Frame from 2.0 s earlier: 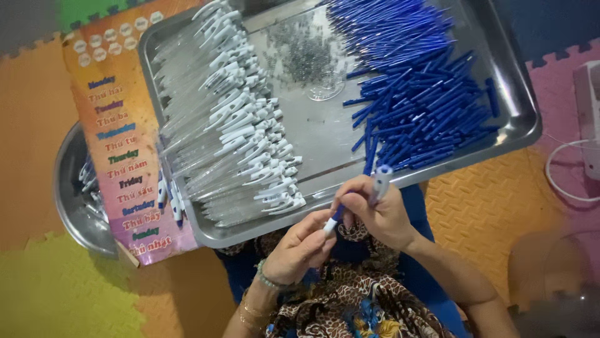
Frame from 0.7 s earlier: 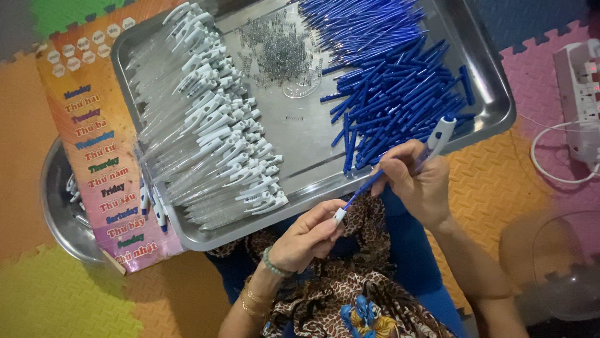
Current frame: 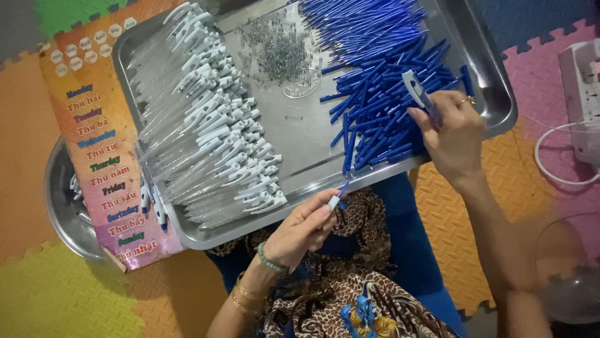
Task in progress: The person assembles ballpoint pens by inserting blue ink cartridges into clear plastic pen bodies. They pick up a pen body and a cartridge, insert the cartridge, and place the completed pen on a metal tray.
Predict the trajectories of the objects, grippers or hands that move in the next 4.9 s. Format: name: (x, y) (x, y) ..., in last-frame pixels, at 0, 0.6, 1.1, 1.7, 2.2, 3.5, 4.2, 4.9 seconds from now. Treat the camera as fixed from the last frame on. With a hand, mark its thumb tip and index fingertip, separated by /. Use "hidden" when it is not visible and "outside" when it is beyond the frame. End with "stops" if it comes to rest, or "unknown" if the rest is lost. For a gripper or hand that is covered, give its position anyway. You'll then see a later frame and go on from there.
clear pen with white clip and blue button: (427, 105) (383, 156) (427, 116) (414, 134) (460, 10) (309, 105) (306, 75) (305, 140)
clear pen body with white clip: (331, 206) (331, 202) (332, 202) (335, 203) (327, 189) (306, 243) (306, 214) (274, 137)
thin blue ink cartridge: (343, 189) (343, 186) (366, 168) (370, 172) hidden hidden hidden hidden
left hand: (325, 207)/(344, 192) (326, 202)/(344, 187) (326, 203)/(344, 187) (340, 206)/(347, 199) (325, 191)/(335, 190) (318, 214)/(334, 201) (311, 224)/(318, 206) (278, 121)/(257, 94)
right hand: (412, 107)/(425, 102) (366, 174)/(364, 169) (399, 126)/(395, 139) (386, 148)/(385, 155) (436, 8)/(426, 23) (300, 133)/(316, 126) (301, 89)/(305, 78) (290, 170)/(290, 147)

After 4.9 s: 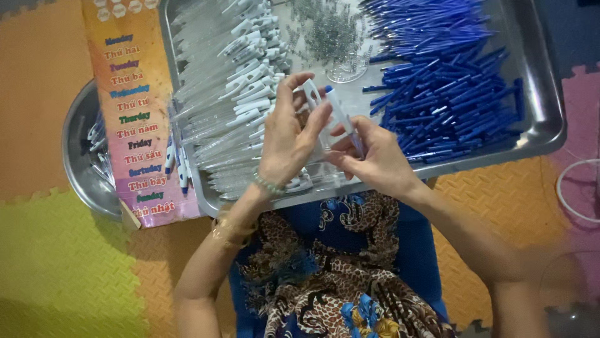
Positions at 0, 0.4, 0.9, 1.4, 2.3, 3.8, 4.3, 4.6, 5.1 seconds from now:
clear pen with white clip and blue button: (349, 130) (334, 117) (332, 119) (351, 120) (365, 112) (420, 181) (408, 192) (407, 201) (401, 200)
clear pen body with white clip: (320, 120) (316, 138) stops
clear pen body with white clip: (172, 143) (172, 143) (172, 140) (172, 138) (128, 121) (287, 191) (309, 200) (315, 199) (320, 202)
left hand: (331, 104)/(312, 73) (145, 127)/(128, 107) (178, 145)/(172, 134) (171, 147)/(165, 136) (154, 146)/(128, 123) (269, 177)/(296, 168) (299, 186)/(323, 177) (307, 189)/(327, 181) (315, 196)/(329, 186)
right hand: (328, 157)/(331, 134) (329, 144)/(329, 135) (326, 142)/(326, 131) (344, 140)/(343, 133) (354, 130)/(343, 145) (436, 185)/(386, 189) (346, 201)/(352, 195) (338, 199)/(349, 195) (330, 201)/(343, 195)

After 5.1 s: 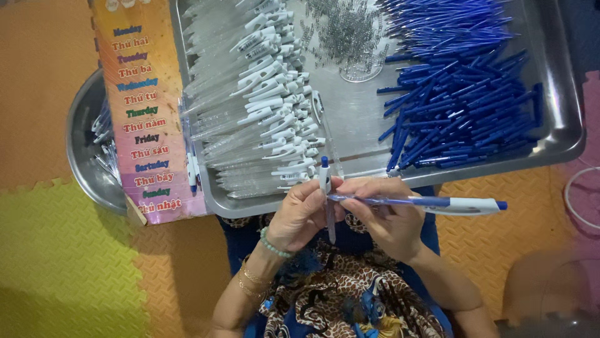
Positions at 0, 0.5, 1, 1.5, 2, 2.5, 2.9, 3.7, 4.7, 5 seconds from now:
clear pen with white clip and blue button: (419, 201) (421, 205) (416, 225) (442, 237) (411, 194) (400, 201) (431, 193) (516, 160) (404, 157) (409, 153)
clear pen body with white clip: (328, 199) (330, 202) (330, 198) (335, 202) (352, 213) (351, 219) (354, 217) (358, 214) (360, 178) (350, 174)
blue plastic plunger tube: hidden hidden hidden hidden hidden hidden (383, 200) (440, 173) hidden hidden
thin blue ink cartridge: hidden hidden hidden hidden hidden hidden hidden (377, 201) (369, 180) (366, 173)
left hand: (324, 194)/(339, 183) (326, 192)/(343, 185) (331, 194)/(339, 180) (334, 193)/(349, 178) (351, 213)/(366, 182) (350, 218)/(371, 200) (350, 219)/(370, 198) (356, 212)/(378, 199) (340, 181)/(357, 173) (331, 182)/(341, 178)
right hand: (344, 199)/(358, 193) (346, 198)/(361, 193) (339, 204)/(355, 201) (389, 220)/(387, 221) (376, 190)/(366, 181) (375, 198)/(372, 196) (395, 186)/(385, 190) (474, 157)/(456, 160) (375, 165)/(351, 166) (374, 167)/(356, 166)

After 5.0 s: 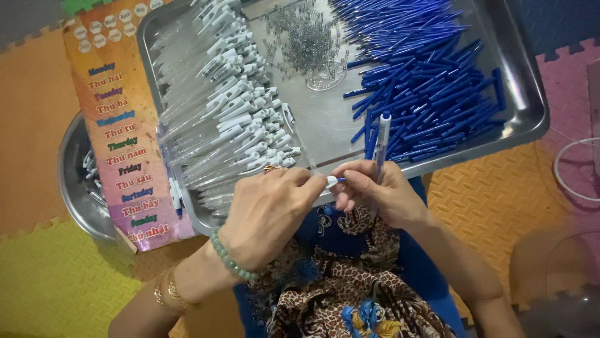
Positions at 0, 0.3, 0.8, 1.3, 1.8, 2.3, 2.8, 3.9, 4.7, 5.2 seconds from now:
clear pen with white clip and blue button: (381, 155) (391, 151) (434, 142) (459, 138) (488, 103) (426, 114) (369, 123) (398, 75) (328, 53) (370, 79)
clear pen body with white clip: (324, 183) (323, 180) (323, 207) (322, 209) (321, 208) (318, 202) (320, 165) (298, 176) (316, 150) (311, 139)
thin blue ink cartridge: (341, 179) (346, 173) (376, 167) (387, 164) (399, 142) hidden hidden hidden hidden hidden
left hand: (307, 193)/(316, 188) (311, 187)/(322, 177) (317, 210)/(342, 184) (318, 210)/(343, 193) (315, 209)/(339, 191) (312, 207)/(333, 184) (314, 175)/(319, 158) (305, 158)/(313, 133) (308, 103)/(303, 113) (59, 164)/(47, 151)
right hand: (349, 173)/(333, 173) (351, 173)/(343, 167) (397, 142)/(383, 154) (419, 136)/(407, 147) (433, 106)/(432, 116) outside (343, 147)/(323, 149) (364, 95)/(360, 98) (329, 69)/(331, 68) (354, 90)/(359, 79)

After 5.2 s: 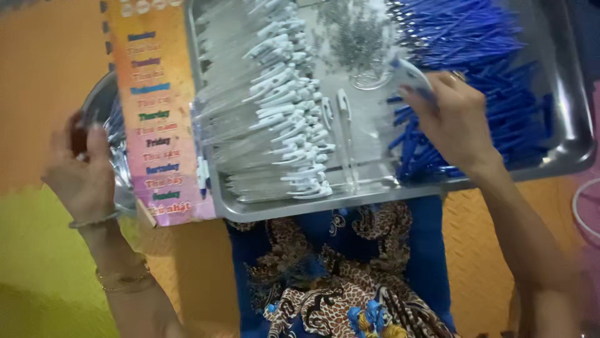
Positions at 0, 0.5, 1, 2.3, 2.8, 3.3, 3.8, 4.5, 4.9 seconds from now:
clear pen with white clip and blue button: (422, 84) (426, 128) (430, 140) (359, 193) (386, 228) (431, 234) (426, 232) (452, 261) (392, 194)
clear pen body with white clip: (200, 150) (191, 142) (194, 142) (302, 182) (305, 198) (325, 217) (333, 218) (332, 226) (346, 233)
left hand: (95, 127)/(85, 112) (199, 153)/(186, 133) (194, 163)/(192, 159) (288, 184)/(254, 141) (299, 188)/(294, 149) (322, 206)/(341, 189) (334, 217)/(343, 197) (327, 215)/(350, 208) (344, 225)/(363, 209)
right hand: (404, 94)/(409, 84) (402, 129)/(401, 123) (407, 141)/(402, 133) (347, 199)/(333, 178) (362, 226)/(351, 198) (362, 228)/(367, 224) (350, 219)/(361, 216) (392, 252)/(384, 250) (355, 207)/(348, 204)

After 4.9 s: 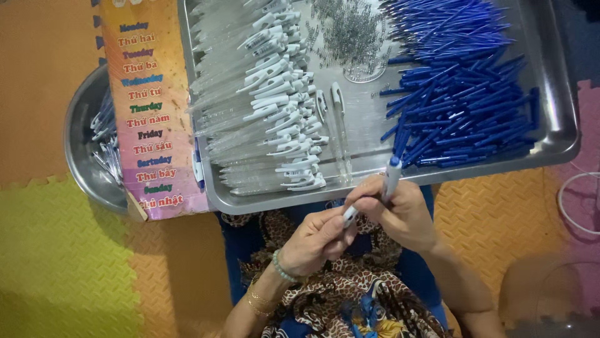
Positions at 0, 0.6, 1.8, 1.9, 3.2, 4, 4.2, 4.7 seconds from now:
clear pen with white clip and blue button: (390, 183) (432, 150) (537, 102) (560, 108) (484, 125) (556, 13) (539, 4) (442, 131)
clear pen body with white clip: (344, 223) (349, 227) (371, 222) (371, 222) (365, 219) (362, 216) (362, 215) (338, 246)
thin blue ink cartridge: hidden hidden (396, 199) (396, 198) (420, 176) hidden hidden hidden
left hand: (341, 217)/(360, 201) (344, 222)/(364, 198) (371, 216)/(388, 207) (371, 214)/(388, 206) (360, 213)/(381, 201) (359, 210)/(379, 203) (359, 209)/(378, 202) (355, 217)/(373, 207)
right hand: (354, 196)/(346, 194) (398, 166)/(386, 173) (507, 108)/(511, 109) (533, 106)/(533, 104) (443, 136)/(439, 144) (525, 11)/(521, 13) outside (431, 146)/(406, 154)

